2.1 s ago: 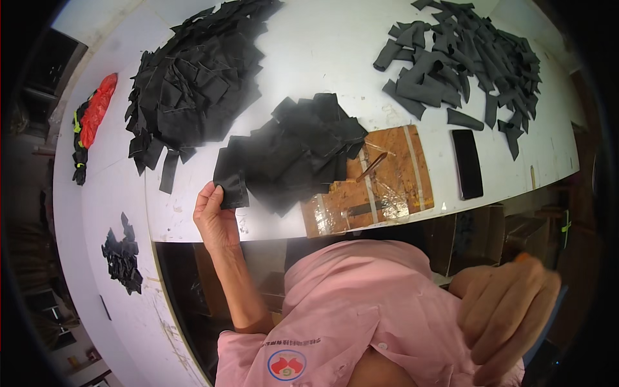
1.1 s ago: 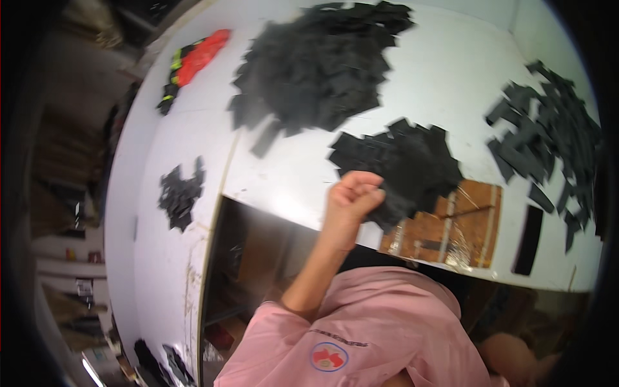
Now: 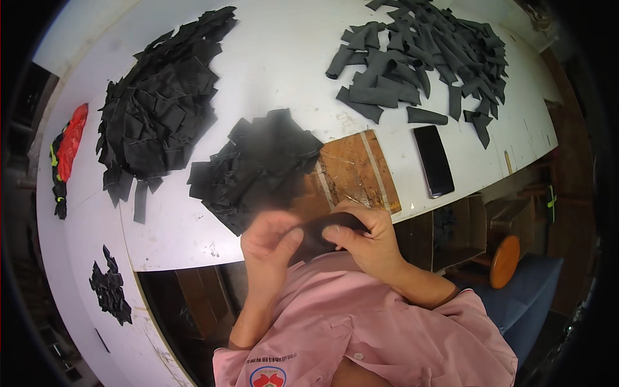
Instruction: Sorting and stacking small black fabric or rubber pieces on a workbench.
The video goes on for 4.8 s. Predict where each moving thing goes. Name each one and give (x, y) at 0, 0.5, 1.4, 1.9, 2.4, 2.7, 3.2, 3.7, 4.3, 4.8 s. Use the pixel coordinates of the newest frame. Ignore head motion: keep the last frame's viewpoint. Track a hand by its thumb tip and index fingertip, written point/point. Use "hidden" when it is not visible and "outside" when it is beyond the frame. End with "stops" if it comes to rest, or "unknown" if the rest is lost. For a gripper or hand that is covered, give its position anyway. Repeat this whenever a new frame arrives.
black fabric sleeve: (319, 235) (337, 212) (304, 202) (311, 212) (316, 209) (334, 264) (309, 224) (302, 187) (308, 181) (309, 194)
left hand: (303, 234)/(296, 223) (328, 225)/(321, 216) (308, 218)/(303, 213) (311, 220)/(303, 200) (306, 225)/(297, 207) (327, 275)/(330, 228) (292, 214)/(287, 210) (268, 181)/(298, 150) (285, 181)/(294, 158) (302, 196)/(297, 175)
right hand: (325, 235)/(324, 229) (347, 211)/(351, 207) (330, 216)/(327, 208) (328, 217)/(330, 222) (326, 222)/(335, 227) (340, 239)/(345, 237) (325, 214)/(338, 212) (315, 168)/(322, 185) (316, 169)/(321, 181) (312, 181)/(316, 193)

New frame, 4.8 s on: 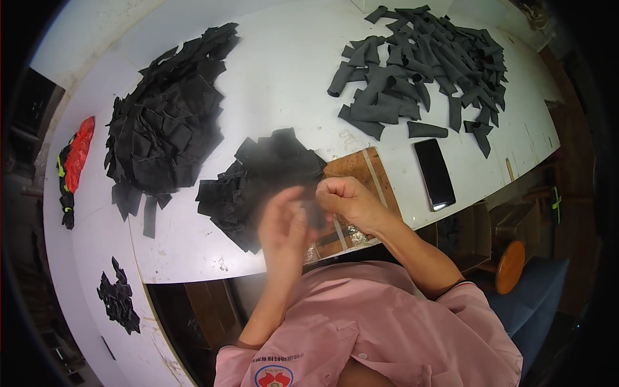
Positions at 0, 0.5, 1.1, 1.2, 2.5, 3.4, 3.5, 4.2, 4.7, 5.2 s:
black fabric sleeve: (313, 211) (294, 207) (287, 210) (288, 208) hidden hidden hidden hidden hidden hidden
black fabric sleeve: hidden hidden hidden hidden (214, 171) (331, 265) (331, 268) (320, 222) (319, 230) (307, 316)
left hand: (307, 214)/(302, 194) (286, 217)/(284, 207) (280, 216)/(287, 199) (269, 217)/(277, 201) (204, 174)/(187, 162) (310, 253)/(313, 247) (309, 258)/(313, 254) (310, 227)/(301, 218) (311, 236)/(309, 222) (284, 323)/(314, 288)
right hand: (316, 199)/(320, 210) (316, 221)/(333, 209) (317, 218)/(335, 208) (317, 219)/(335, 207) (332, 250)/(336, 236) (332, 258)/(336, 250) (332, 259)/(335, 250) (328, 224)/(329, 217) (328, 231)/(333, 238) (315, 295)/(323, 284)

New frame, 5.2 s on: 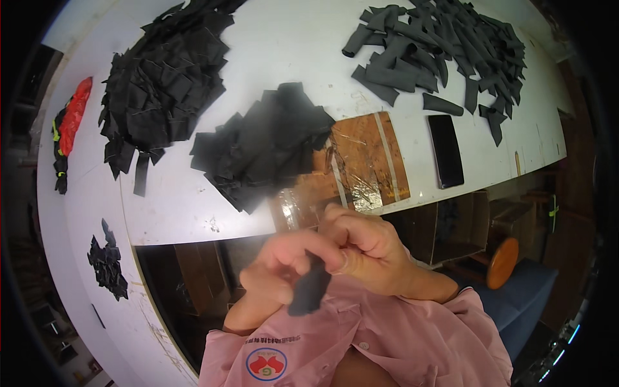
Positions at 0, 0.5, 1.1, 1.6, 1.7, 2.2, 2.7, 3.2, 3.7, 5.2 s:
black fabric sleeve: (310, 285) (322, 209) (321, 167) (320, 161) (340, 167) (322, 161) (313, 160) (332, 154) (310, 161) hidden
left hand: (284, 292)/(322, 254) (316, 214)/(303, 202) (293, 150)/(318, 124) (307, 159)/(316, 128) (319, 162)/(318, 124) (316, 159)/(309, 130) (313, 166)/(310, 148) (346, 163)/(343, 142) (276, 153)/(285, 148) (303, 171)/(299, 166)
right hand: (322, 262)/(331, 251) (330, 213)/(344, 207) (333, 141)/(334, 159) (328, 143)/(335, 157) (327, 138)/(332, 154) (329, 149)/(333, 164) (328, 179)/(343, 165) (330, 173)/(341, 168) (321, 180)/(341, 173) (303, 235)/(293, 225)

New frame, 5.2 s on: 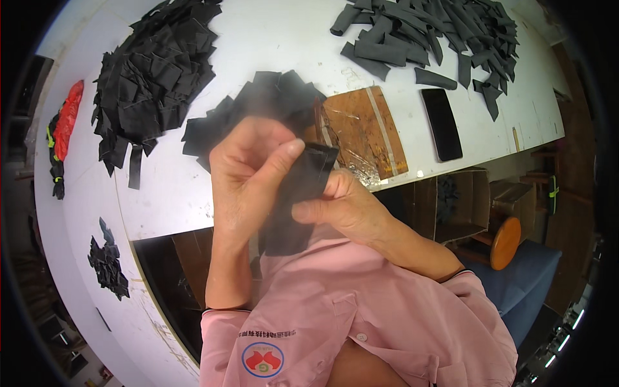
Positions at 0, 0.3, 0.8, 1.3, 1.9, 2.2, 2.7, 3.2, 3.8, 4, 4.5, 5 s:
black fabric sleeve: (295, 198) (354, 161) (345, 161) (315, 180) (319, 172) (324, 197) (322, 200) (336, 180) (310, 126) (294, 122) (314, 133) (300, 128)
left hand: (289, 141)/(284, 136) (296, 197)/(288, 169) (318, 192)/(317, 188) (309, 189)/(308, 188) (308, 184)/(303, 165) (311, 199)/(302, 168) (310, 174)/(306, 164) (307, 164)/(302, 131) (279, 119)/(301, 91) (278, 117)/(297, 92) (301, 136)/(287, 107) (288, 136)/(291, 120)
right hand: (294, 210)/(283, 202) (346, 158)/(332, 162) (342, 157)/(330, 168) (330, 193)/(330, 183) (335, 186)/(333, 191) (334, 176)/(337, 185) (328, 183)/(340, 176) (329, 151)/(345, 143) (316, 106)/(322, 125) (309, 105)/(313, 123) (320, 121)/(329, 137) (315, 145)/(334, 134)

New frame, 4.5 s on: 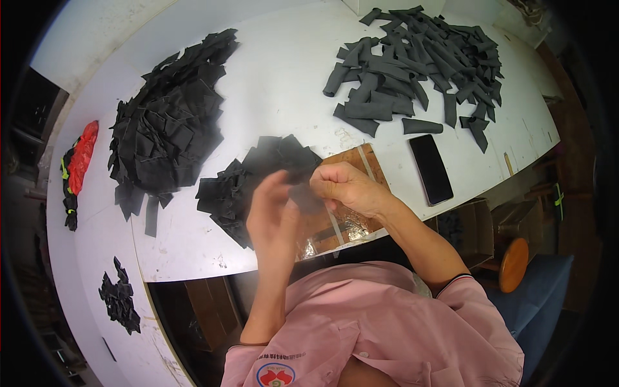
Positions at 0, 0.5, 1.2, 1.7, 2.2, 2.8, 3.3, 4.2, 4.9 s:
black fabric sleeve: (305, 197) (291, 196) (312, 191) (297, 197) (293, 200) hidden hidden hidden hidden
black fabric sleeve: hidden hidden hidden hidden hidden (218, 191) (286, 241) (340, 223) (321, 226)
left hand: (293, 202)/(281, 177) (281, 206)/(282, 193) (311, 191)/(312, 181) (255, 200)/(264, 188) (258, 198)/(269, 194) (200, 190)/(194, 193) (273, 247)/(272, 247) (298, 255)/(299, 242) (293, 244)/(290, 247)
right hand: (310, 186)/(319, 200) (306, 208)/(322, 197) (311, 207)/(320, 199) (308, 209)/(329, 202) (304, 212)/(324, 208) (358, 165)/(347, 184) (305, 232)/(282, 251) (323, 223)/(320, 234) (340, 234)/(344, 235)

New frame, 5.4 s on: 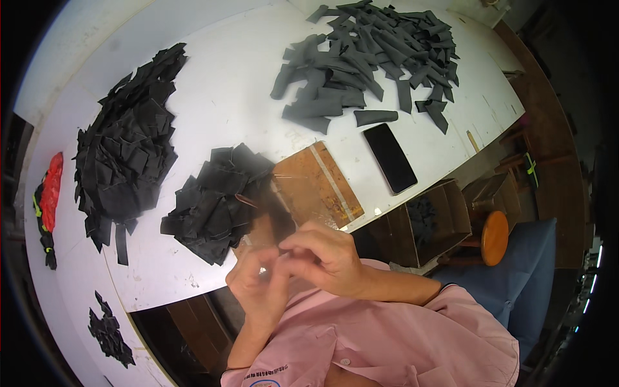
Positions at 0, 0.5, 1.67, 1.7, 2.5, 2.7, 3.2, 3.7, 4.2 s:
black fabric sleeve: (282, 229) (267, 232) (263, 242) (262, 241) (264, 218) (260, 213) (220, 208) (267, 195) (229, 208)
left hand: (279, 254)/(275, 255) (257, 236)/(252, 230) (267, 246)/(254, 234) (264, 244)/(251, 232) (244, 217)/(250, 193) (251, 211)/(247, 197) (220, 221)/(223, 218) (279, 203)/(267, 192) (189, 213)/(198, 199)
right hand: (284, 267)/(291, 245) (279, 233)/(280, 228) (272, 242)/(280, 235) (269, 240)/(279, 233) (252, 189)/(262, 201) (259, 196)/(267, 206) (261, 227)/(264, 201) (264, 213)/(281, 206) (253, 221)/(273, 204)

